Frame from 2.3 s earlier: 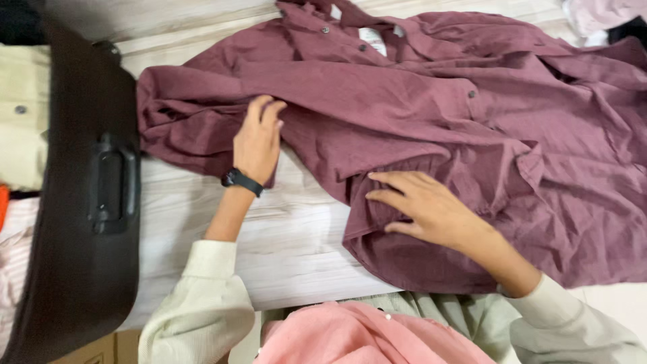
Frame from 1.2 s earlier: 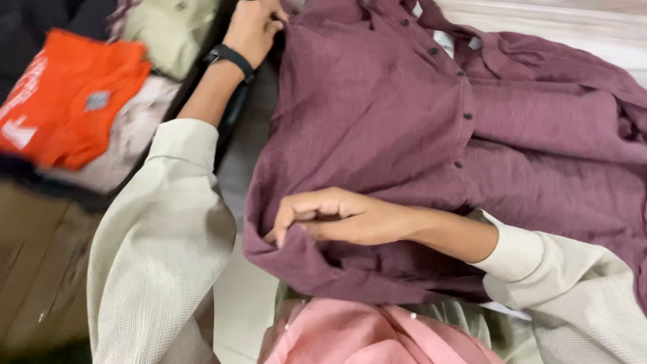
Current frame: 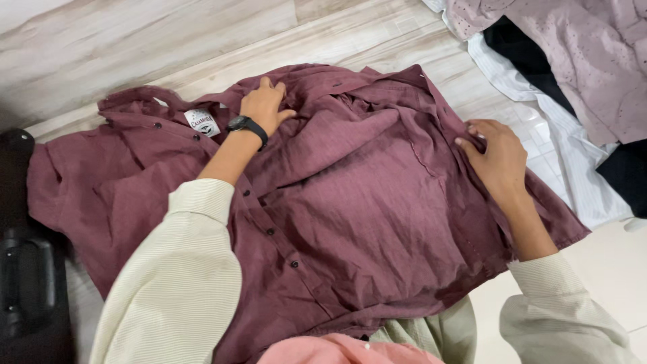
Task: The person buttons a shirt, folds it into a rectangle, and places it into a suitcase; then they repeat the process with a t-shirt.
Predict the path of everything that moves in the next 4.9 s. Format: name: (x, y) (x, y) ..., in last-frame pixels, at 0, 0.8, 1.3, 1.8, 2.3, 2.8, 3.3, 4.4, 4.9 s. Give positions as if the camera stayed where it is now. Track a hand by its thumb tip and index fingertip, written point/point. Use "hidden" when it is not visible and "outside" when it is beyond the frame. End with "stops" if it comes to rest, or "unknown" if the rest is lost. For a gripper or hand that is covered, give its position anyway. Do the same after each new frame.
maroon button-up shirt: (313, 202) (287, 198) (291, 209) (308, 248) (310, 240) (293, 241) (295, 236) (264, 234) (247, 233)
right hand: (458, 139)/(473, 127) (381, 214)/(378, 219) (298, 115)/(295, 84) (355, 193)/(353, 159) (267, 124)/(280, 119) (270, 66)/(256, 75) (248, 115)/(248, 103) (247, 106)/(241, 75) (212, 108)/(201, 67)

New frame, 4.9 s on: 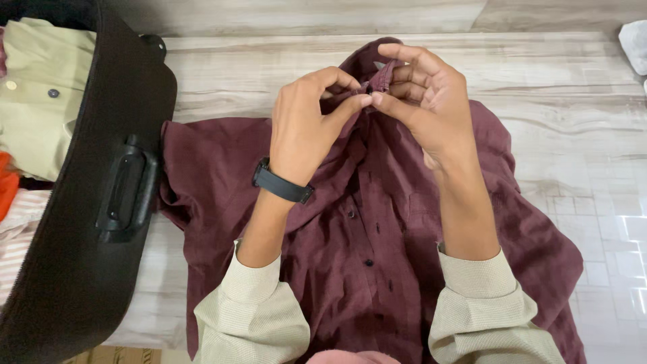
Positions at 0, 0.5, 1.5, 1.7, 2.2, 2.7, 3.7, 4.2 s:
maroon button-up shirt: (369, 248) (370, 247) (368, 250) (369, 250) (371, 251) (370, 252) (366, 249) (372, 217)
left hand: (368, 94)/(353, 89) (356, 89)/(346, 94) (344, 101)/(341, 105) (345, 98)/(342, 106) (352, 95)/(345, 101) (341, 81)/(339, 65) (309, 139)/(306, 116) (192, 70)/(200, 51)
right hand: (374, 99)/(381, 50) (369, 100)/(380, 52) (361, 107)/(374, 63) (359, 108)/(375, 64) (363, 105)/(377, 60) (404, 89)/(412, 66) (418, 112)/(408, 99) (554, 103)/(562, 87)

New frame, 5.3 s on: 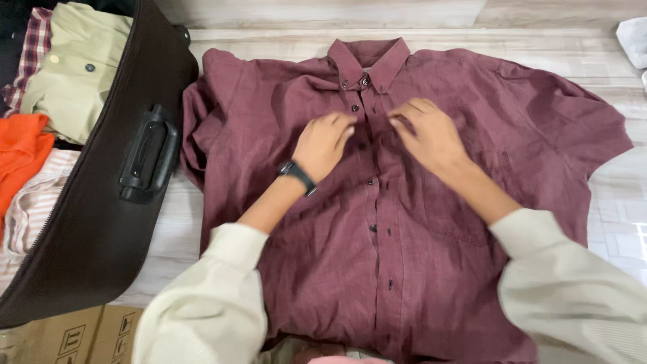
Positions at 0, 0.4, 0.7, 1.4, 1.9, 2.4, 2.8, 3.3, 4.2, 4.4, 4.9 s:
maroon button-up shirt: (376, 197) (374, 194) (374, 194) (376, 198) (375, 195) (375, 196) (376, 195) (376, 195) (372, 192) (375, 180) (381, 164)
left hand: (352, 135)/(354, 121) (349, 110)/(347, 104) (363, 123)/(360, 118) (381, 157)/(376, 150) (380, 140)/(372, 138) (367, 132)/(360, 122) (367, 131)/(361, 123) (362, 130)/(362, 122) (345, 118)/(338, 109) (323, 104)/(315, 76) (371, 150)/(363, 129)
right hand: (391, 126)/(390, 114) (368, 118)/(375, 112) (387, 101)/(384, 101) (395, 108)/(391, 108) (392, 108)/(388, 111) (386, 119)/(381, 117) (381, 124)/(378, 117) (374, 129)/(372, 128) (405, 108)/(403, 104) (424, 115)/(431, 83) (393, 147)/(394, 129)

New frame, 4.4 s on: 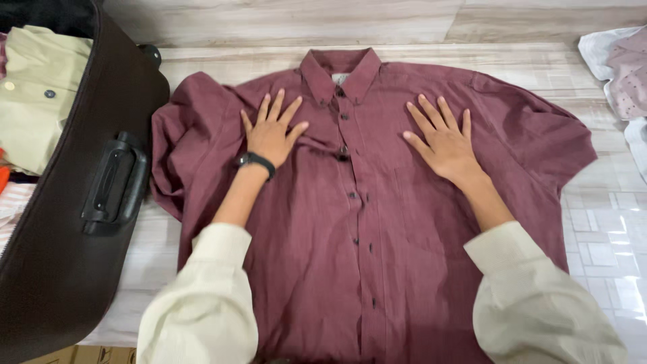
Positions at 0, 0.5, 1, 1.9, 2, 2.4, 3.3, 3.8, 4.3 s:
maroon button-up shirt: (360, 200) (365, 185) (359, 193) (369, 211) (369, 213) (364, 205) stops
left hand: (307, 125)/(299, 97) (354, 171)/(346, 151) (337, 195)/(333, 191) (359, 242)/(355, 235) (364, 262)/(359, 255) (353, 145)/(350, 140) (355, 151)/(357, 148) (357, 151)/(359, 146) (356, 151)/(350, 153)
right hand: (406, 135)/(412, 105) (376, 169)/(377, 150) (387, 199)/(389, 191) (412, 201)/(408, 195) (404, 217)/(403, 211) (360, 157)/(367, 148) (372, 149)/(368, 147) (366, 157)/(367, 153) (365, 158)/(367, 154)

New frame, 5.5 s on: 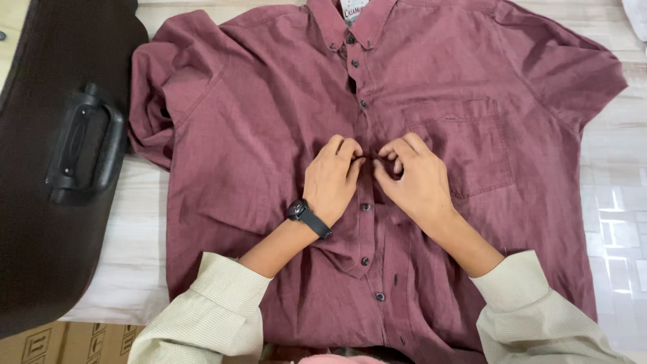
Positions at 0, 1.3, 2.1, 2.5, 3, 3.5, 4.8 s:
maroon button-up shirt: (370, 170) (369, 173) (369, 173) (369, 173) (372, 164) (369, 135) (382, 120)
left hand: (360, 157)/(355, 150) (366, 163)/(362, 156) (362, 167)/(351, 165) (364, 164)/(351, 163) (334, 145)/(331, 136) (279, 94)/(266, 66) (387, 196)/(387, 181)
right hand: (376, 166)/(384, 154) (374, 167)/(383, 157) (374, 165)/(389, 153) (375, 166)/(389, 154) (410, 154)/(416, 139) (476, 102)/(481, 69) (444, 164)/(444, 163)

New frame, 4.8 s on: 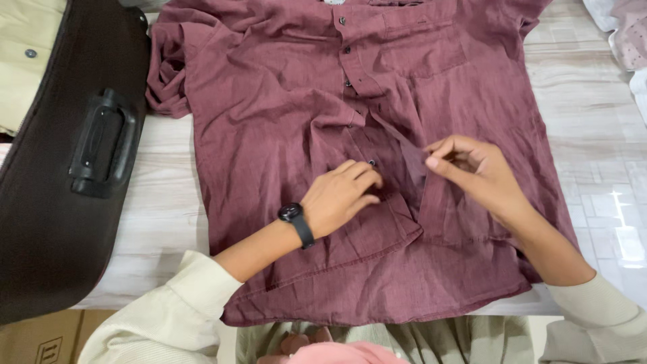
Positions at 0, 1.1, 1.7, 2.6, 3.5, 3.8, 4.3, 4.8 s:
maroon button-up shirt: (369, 126) (357, 138) (359, 127) (358, 128) (363, 133) stops
left hand: (378, 198)/(377, 185) (373, 247)/(379, 245) (350, 116)/(346, 113) (351, 113)/(353, 110) (352, 118)/(347, 105) (352, 146)/(352, 135) (357, 166)/(352, 161) (358, 167)/(355, 159)
right hand: (431, 166)/(430, 165) (385, 191)/(380, 186) (367, 112)/(371, 107) (366, 116)/(363, 112) (371, 112)/(365, 108) (369, 164)/(378, 145) (384, 159)/(384, 156) (373, 169)/(370, 170)

